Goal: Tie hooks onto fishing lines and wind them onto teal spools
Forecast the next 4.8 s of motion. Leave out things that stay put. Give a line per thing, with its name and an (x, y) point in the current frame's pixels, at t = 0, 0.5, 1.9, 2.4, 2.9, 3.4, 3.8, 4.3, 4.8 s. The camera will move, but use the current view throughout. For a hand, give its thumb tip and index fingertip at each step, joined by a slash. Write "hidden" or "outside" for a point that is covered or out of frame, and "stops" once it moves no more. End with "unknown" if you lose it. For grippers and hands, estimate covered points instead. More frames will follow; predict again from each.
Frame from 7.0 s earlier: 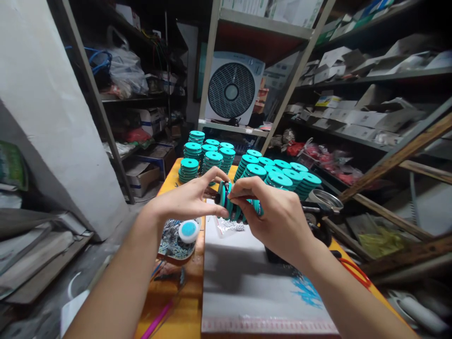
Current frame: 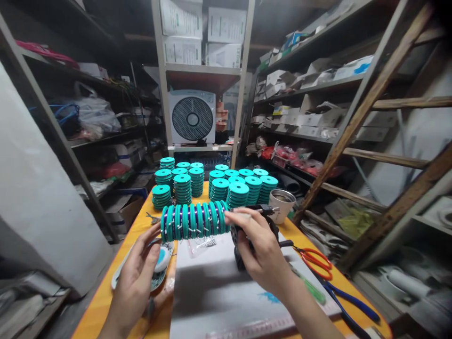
tall stack of teal spools: (196, 220) (198, 221) (36, 258) (106, 214) (124, 208) (135, 208) stops
small clear bag of metal parts: (172, 217) (172, 217) (172, 217) (172, 217) (172, 217) (172, 217) (167, 218) (160, 221) (174, 218)
left hand: (159, 246)/(159, 228) (159, 244)/(161, 228) outside (87, 203)/(75, 194) (115, 203)/(106, 198) (132, 203)/(123, 194) (143, 220)/(122, 205) (143, 227)/(125, 209) (141, 227)/(123, 209)
right hand: (246, 236)/(231, 215) (236, 230)/(218, 205) (79, 292)/(93, 249) (119, 235)/(126, 219) unknown

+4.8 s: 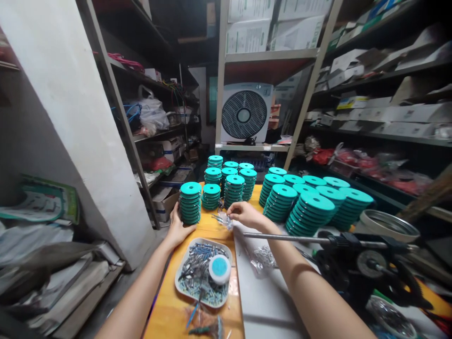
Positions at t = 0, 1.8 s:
tall stack of teal spools: (190, 203) (199, 196)
left hand: (195, 224)/(177, 203) (220, 198)/(204, 188)

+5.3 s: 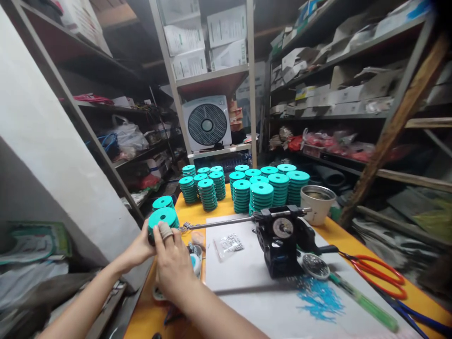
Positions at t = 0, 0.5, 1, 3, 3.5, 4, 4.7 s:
short stack of teal spools: (162, 225) (164, 224) (174, 215) (171, 245) (173, 234) (204, 226) (237, 222)
left hand: (162, 239)/(162, 215) (161, 221)/(165, 224) (173, 217)/(178, 199) (138, 249)/(144, 229) (156, 237)/(164, 225) (187, 230)/(195, 217) (222, 226)/(225, 213)
right hand: (156, 259)/(157, 225) (165, 265)/(160, 227) (176, 278)/(168, 242) (197, 252)/(194, 243) (197, 240)/(198, 240) (224, 242)/(226, 237) (256, 237)/(255, 206)

